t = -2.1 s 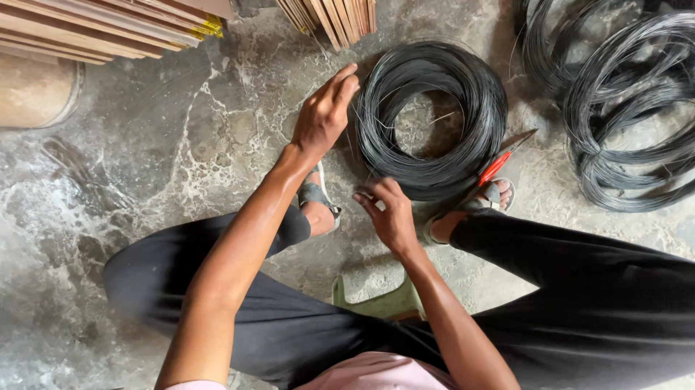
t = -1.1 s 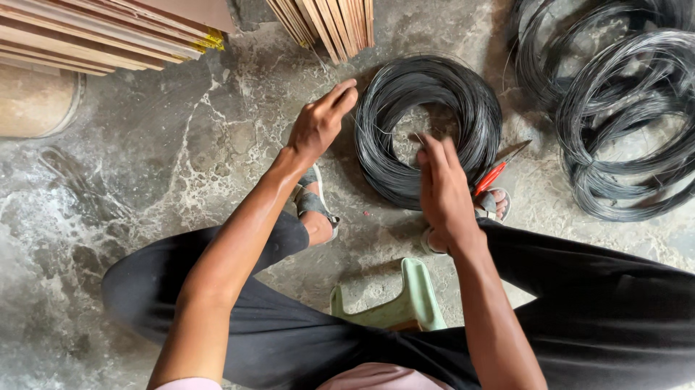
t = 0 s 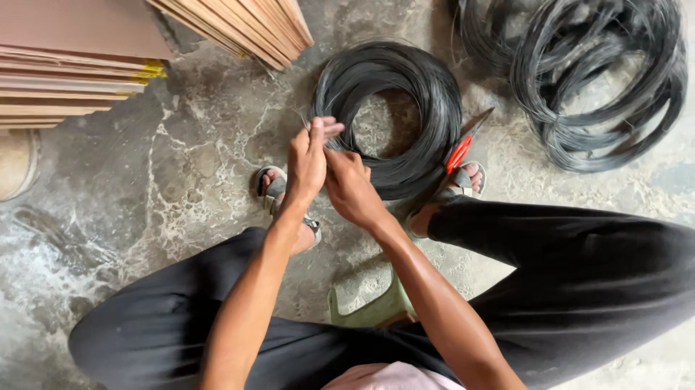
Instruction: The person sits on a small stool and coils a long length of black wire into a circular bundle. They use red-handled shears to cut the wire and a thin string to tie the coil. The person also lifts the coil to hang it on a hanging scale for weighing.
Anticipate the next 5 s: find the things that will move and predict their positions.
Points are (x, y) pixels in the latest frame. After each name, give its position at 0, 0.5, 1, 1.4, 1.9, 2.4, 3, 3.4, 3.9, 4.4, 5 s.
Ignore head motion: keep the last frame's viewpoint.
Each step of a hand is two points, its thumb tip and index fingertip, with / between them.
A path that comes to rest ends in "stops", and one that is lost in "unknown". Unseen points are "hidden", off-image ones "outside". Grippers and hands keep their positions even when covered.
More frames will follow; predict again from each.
small coil of black wire: hidden hidden hidden (327, 145) (301, 156) (314, 154) (261, 161) (214, 180) (250, 173) (197, 190) (233, 168)
left hand: (317, 119)/(336, 119) (325, 123)/(300, 97) (308, 127)/(307, 111) (300, 132)/(302, 122) (304, 149)/(323, 161) (307, 145)/(313, 148) (244, 155)/(263, 163) (194, 156)/(210, 162) (236, 174)/(245, 175) (181, 187)/(184, 182) (221, 175)/(225, 171)
right hand: (327, 174)/(316, 157) (418, 124)/(437, 117) (426, 123)/(437, 118) (329, 167)/(332, 164) (306, 198)/(305, 176) (327, 171)/(339, 159) (396, 140)/(457, 111) (368, 151)/(368, 145) (264, 229)/(270, 223) (412, 127)/(431, 116) (428, 122)/(438, 121)

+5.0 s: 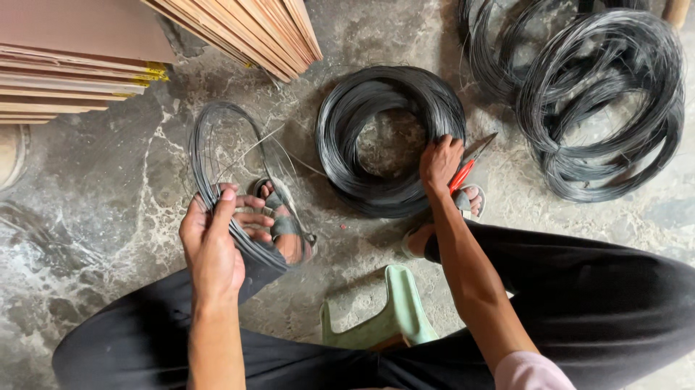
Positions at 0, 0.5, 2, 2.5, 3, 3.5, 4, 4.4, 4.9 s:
small coil of black wire: (241, 186) (261, 185) (261, 219) (279, 191) (294, 185) (292, 213) (307, 208) (318, 214) (318, 246)
left hand: (229, 193)/(232, 188) (248, 178)/(254, 176) (258, 203)/(259, 203) (278, 177)/(276, 172) (306, 174)/(286, 170) (289, 186)/(303, 192) (295, 172)/(296, 164) (278, 188)/(292, 196) (306, 155)/(247, 127)
right hand: (432, 143)/(443, 143) (416, 147)/(426, 141) (409, 149)/(432, 140) (348, 174)/(352, 184) (302, 218)/(301, 185) (320, 220)/(306, 216) (298, 256)/(308, 238) (329, 225)/(333, 229) (327, 263)/(342, 269)

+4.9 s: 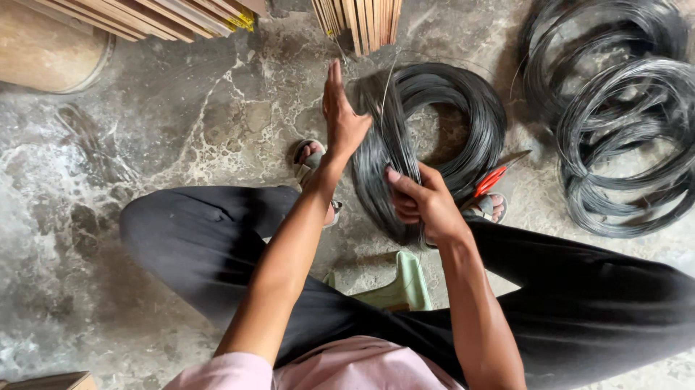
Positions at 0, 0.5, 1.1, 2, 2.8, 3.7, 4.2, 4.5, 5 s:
small coil of black wire: (386, 157) (389, 161) (402, 142) (411, 129) (439, 131) (441, 140) (441, 139) (416, 132) (401, 137)
left hand: (368, 110)/(334, 63) (392, 126)/(345, 93) (402, 144)/(349, 118) (394, 133)/(363, 128) (388, 141)/(374, 108) (385, 59)/(397, 57) (320, 49)/(330, 51) (268, 55)/(280, 52) (338, 61)/(340, 57)
right hand: (390, 173)/(399, 183) (401, 171)/(399, 174) (396, 166)/(402, 164) (424, 146)/(433, 162) (492, 103)/(451, 139) (437, 143)/(445, 149) (447, 132)/(446, 148) (428, 129)/(428, 146) (431, 136)/(442, 145)

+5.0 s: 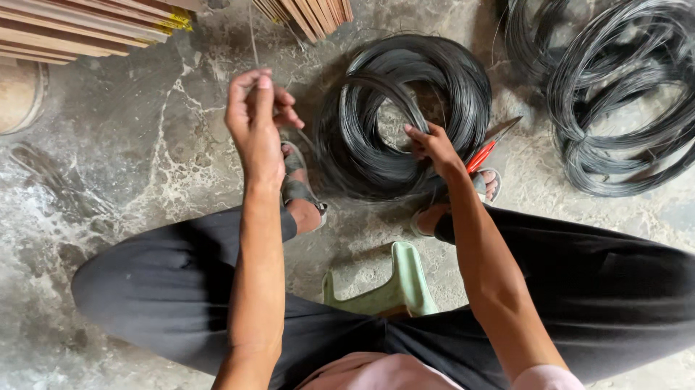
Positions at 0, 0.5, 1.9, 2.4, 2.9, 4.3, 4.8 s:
red-handled shears: (490, 144) (490, 144) (490, 144) (491, 163) (402, 221) (356, 213) (494, 164)
left hand: (268, 82)/(270, 76) (361, 82)/(362, 77) (412, 118)/(417, 116) (361, 143)/(368, 137) (349, 137)/(349, 131) (381, 134)/(385, 132) (374, 155)/(373, 156)
right hand: (404, 127)/(418, 135) (412, 131)/(427, 128) (490, 153)/(491, 155) (478, 165)/(476, 171) (372, 258)/(407, 211) (354, 233)/(375, 214) (475, 160)/(494, 180)

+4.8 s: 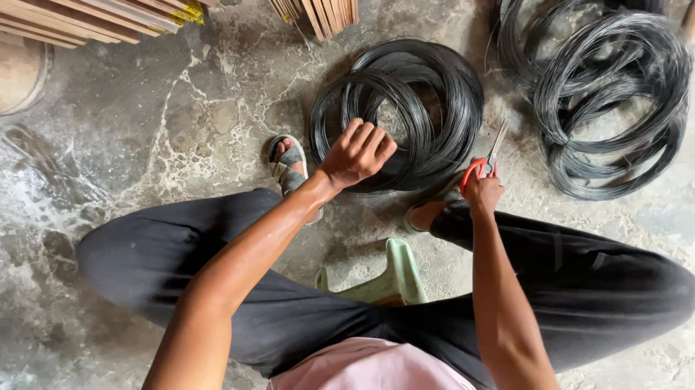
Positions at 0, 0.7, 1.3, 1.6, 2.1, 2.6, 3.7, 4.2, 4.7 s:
short piece of wire: hidden (531, 113) (567, 47) (510, 15) (464, 10) hidden hidden hidden hidden
left hand: (386, 137)/(384, 139) (404, 123)/(404, 129) (419, 73)/(425, 58) (399, 27)/outside (403, 49)/(405, 13) (345, 82)/(348, 70) (356, 111)/(359, 105) (342, 128)/(344, 100) (310, 109)/(301, 92)
right hand: (470, 161)/(488, 182) (498, 138)/(488, 125) (527, 52)/(523, 61) (510, 10)/(508, 13) (473, 12)/(479, 22) (462, 103)/(459, 102) (370, 148)/(367, 157) (467, 120)/(452, 120) (471, 106)/(457, 106)

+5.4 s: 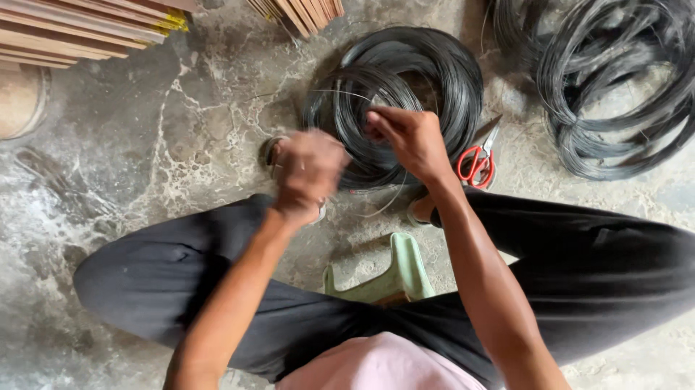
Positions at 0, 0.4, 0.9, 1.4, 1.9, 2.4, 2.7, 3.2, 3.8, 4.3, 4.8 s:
red-handled shears: (481, 155) (481, 155) (484, 155) (466, 173) (395, 210) (405, 210) (389, 195) (388, 197) (505, 161) (496, 162) (496, 162)
left hand: (326, 138)/(307, 115) (398, 201)/(393, 196) (389, 188)/(390, 188) (376, 175)/(382, 167) (373, 172)/(371, 177) (375, 163)/(374, 162) (374, 170)/(376, 168) (371, 174)/(372, 174) (390, 169)/(396, 163) (449, 192)/(453, 182) (541, 234)/(544, 221)
right hand: (369, 119)/(364, 113) (370, 121)/(363, 93) (471, 167)/(478, 173) (458, 185)/(454, 201) (403, 258)/(400, 219) (416, 208)/(398, 223) (388, 197)/(398, 229) (385, 209)/(389, 231) (488, 168)/(508, 169) (394, 179)/(395, 151) (404, 201)/(396, 189)

